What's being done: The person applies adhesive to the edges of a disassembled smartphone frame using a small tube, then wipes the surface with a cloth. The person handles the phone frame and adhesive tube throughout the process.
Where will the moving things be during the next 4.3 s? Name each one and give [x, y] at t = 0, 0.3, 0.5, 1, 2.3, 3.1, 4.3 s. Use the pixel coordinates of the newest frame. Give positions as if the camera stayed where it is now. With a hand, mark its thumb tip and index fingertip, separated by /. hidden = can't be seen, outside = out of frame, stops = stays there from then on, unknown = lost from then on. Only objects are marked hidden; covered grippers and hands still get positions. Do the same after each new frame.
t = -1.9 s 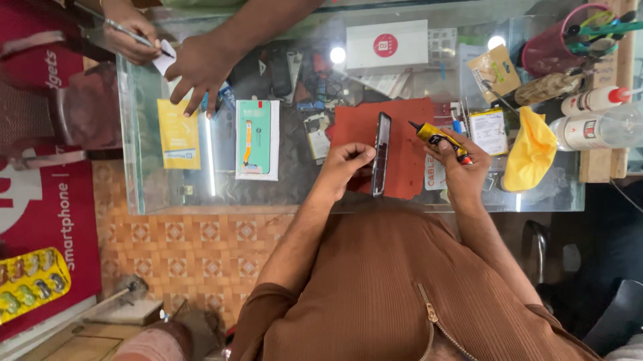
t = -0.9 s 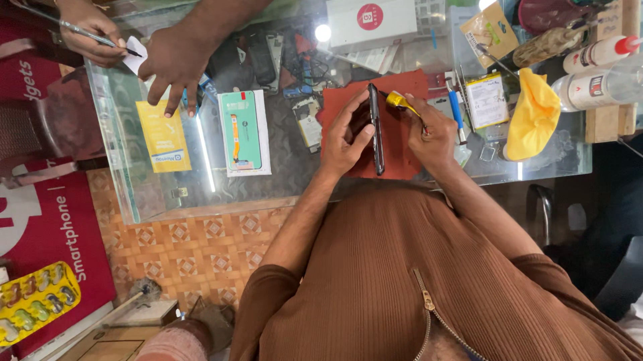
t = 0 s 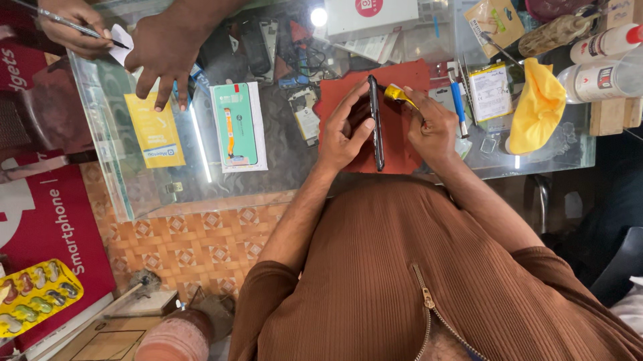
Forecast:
yellow adhesive tube: [404, 99] [404, 100] [405, 102] [404, 106] [406, 121] [408, 134] [408, 146]
right hand: [420, 109]/[407, 86] [421, 111]/[408, 88] [422, 112]/[408, 90] [423, 118]/[408, 95] [424, 132]/[410, 110] [426, 140]/[411, 123] [430, 148]/[412, 136]

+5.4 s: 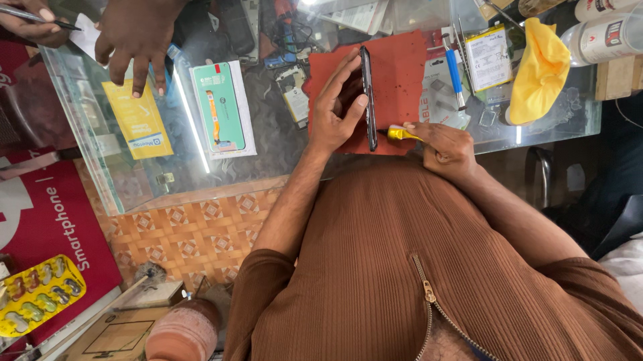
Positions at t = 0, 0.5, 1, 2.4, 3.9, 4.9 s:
smartphone frame: [369, 98] [369, 99] [369, 100] [348, 81] stops
yellow adhesive tube: [406, 135] [407, 141] [407, 146] [410, 133] [412, 128] [413, 124]
left hand: [368, 91]/[360, 52] [367, 93]/[360, 54] [368, 92]/[360, 53] [332, 91]/[336, 85] stops
right hand: [430, 135]/[411, 125] [433, 141]/[412, 131] [434, 145]/[411, 135] [422, 136]/[411, 119] [429, 133]/[414, 115] [430, 129]/[417, 111]

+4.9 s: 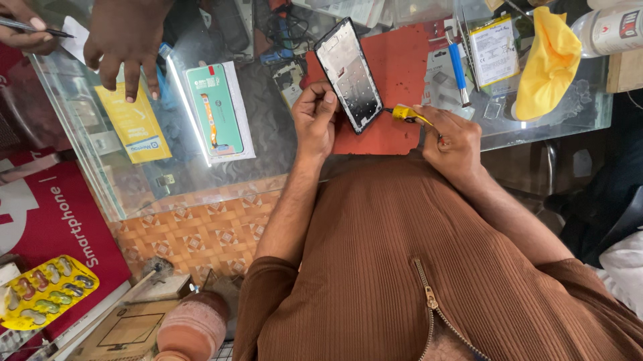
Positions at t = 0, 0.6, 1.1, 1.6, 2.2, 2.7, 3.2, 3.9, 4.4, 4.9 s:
smartphone frame: [349, 75] [348, 75] [348, 75] [352, 78] [365, 76] [380, 99] [377, 91] [375, 105] [375, 94] [374, 94]
yellow adhesive tube: [415, 118] [416, 115] [415, 114] [512, 66] [495, 75] [500, 73] [501, 71] [490, 77] [434, 100] [449, 91]
left hand: [334, 88]/[336, 82] [333, 87]/[336, 82] [333, 85]/[336, 80] [334, 81]/[339, 78] [331, 87]/[359, 63] [305, 75]/[356, 57] [297, 63]/[371, 72] [283, 73]/[371, 68] [285, 76]/[359, 47] [285, 47]/[354, 42]
right hand: [433, 122]/[419, 105] [434, 121]/[419, 104] [433, 119]/[419, 102] [506, 64]/[509, 52] [495, 72]/[496, 61] [501, 70]/[502, 58] [502, 66]/[504, 55] [488, 74]/[489, 62] [436, 102]/[435, 85] [451, 91]/[452, 75]

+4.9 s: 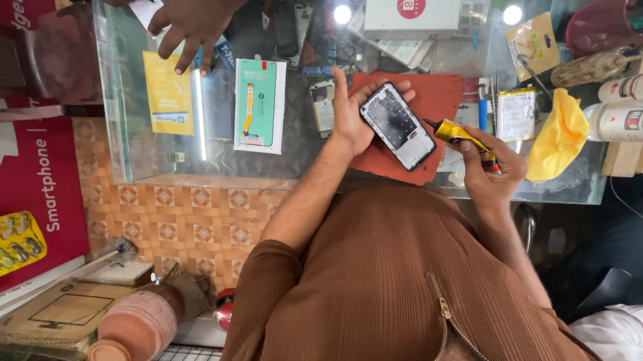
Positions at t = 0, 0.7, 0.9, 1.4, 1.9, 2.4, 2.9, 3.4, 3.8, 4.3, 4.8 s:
smartphone frame: [397, 126] [408, 124] [409, 124] [412, 124] [408, 123] [407, 122] [403, 122] stops
yellow adhesive tube: [465, 140] [457, 136] [456, 135] [456, 125] [453, 128] [421, 127] [414, 121] [431, 110] [423, 134] [431, 124] [425, 150]
left hand: [329, 64]/[390, 77] [336, 84]/[405, 77] [342, 81]/[410, 78] [349, 80]/[415, 76] [347, 83]/[409, 71] [342, 85]/[405, 74] [340, 85]/[403, 74] [338, 84]/[400, 74] stops
right hand: [467, 141]/[471, 127] [458, 136]/[463, 123] [456, 137]/[461, 123] [458, 130]/[464, 115] [455, 130]/[458, 120] [443, 138]/[430, 117] [439, 129]/[426, 111] [455, 119]/[443, 101] [447, 142]/[434, 124] [455, 135]/[444, 117] [447, 158]/[437, 142]

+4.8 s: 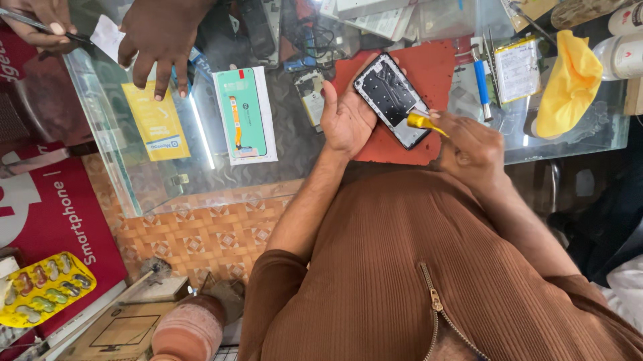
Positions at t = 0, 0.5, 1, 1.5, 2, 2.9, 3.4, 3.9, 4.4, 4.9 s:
yellow adhesive tube: [426, 124] [435, 123] [427, 142] [427, 139] [438, 109] [400, 93] [398, 112] [443, 108] [418, 81] [433, 108]
right hand: [450, 128]/[437, 114] [457, 128]/[445, 114] [452, 149]/[436, 132] [454, 144]/[438, 128] [463, 118]/[450, 100] [424, 99]/[409, 83] [423, 116]/[407, 102] [467, 114]/[452, 98] [444, 87]/[430, 72] [460, 117]/[445, 101]

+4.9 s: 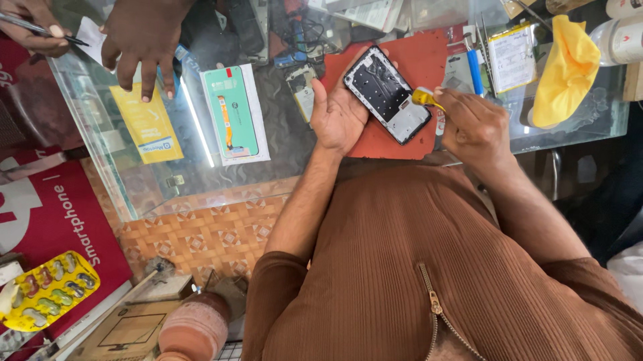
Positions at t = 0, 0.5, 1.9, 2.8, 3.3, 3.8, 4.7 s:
yellow adhesive tube: [428, 100] [443, 117] [507, 87] [375, 125] [361, 125] [377, 127] [403, 136]
small white tube cap: hidden hidden hidden hidden hidden [472, 53] [449, 139]
left hand: [306, 78]/[370, 46] [305, 81]/[367, 48] [319, 81]/[356, 49] [376, 106]/[382, 82] [387, 117]/[382, 116] [405, 115]/[390, 128] [428, 122]/[403, 130]
right hand: [455, 108]/[440, 92] [472, 122]/[455, 108] [514, 92]/[517, 79] [404, 116]/[403, 106] [473, 63]/[463, 47] [468, 57]/[469, 49] [439, 136]/[442, 127]

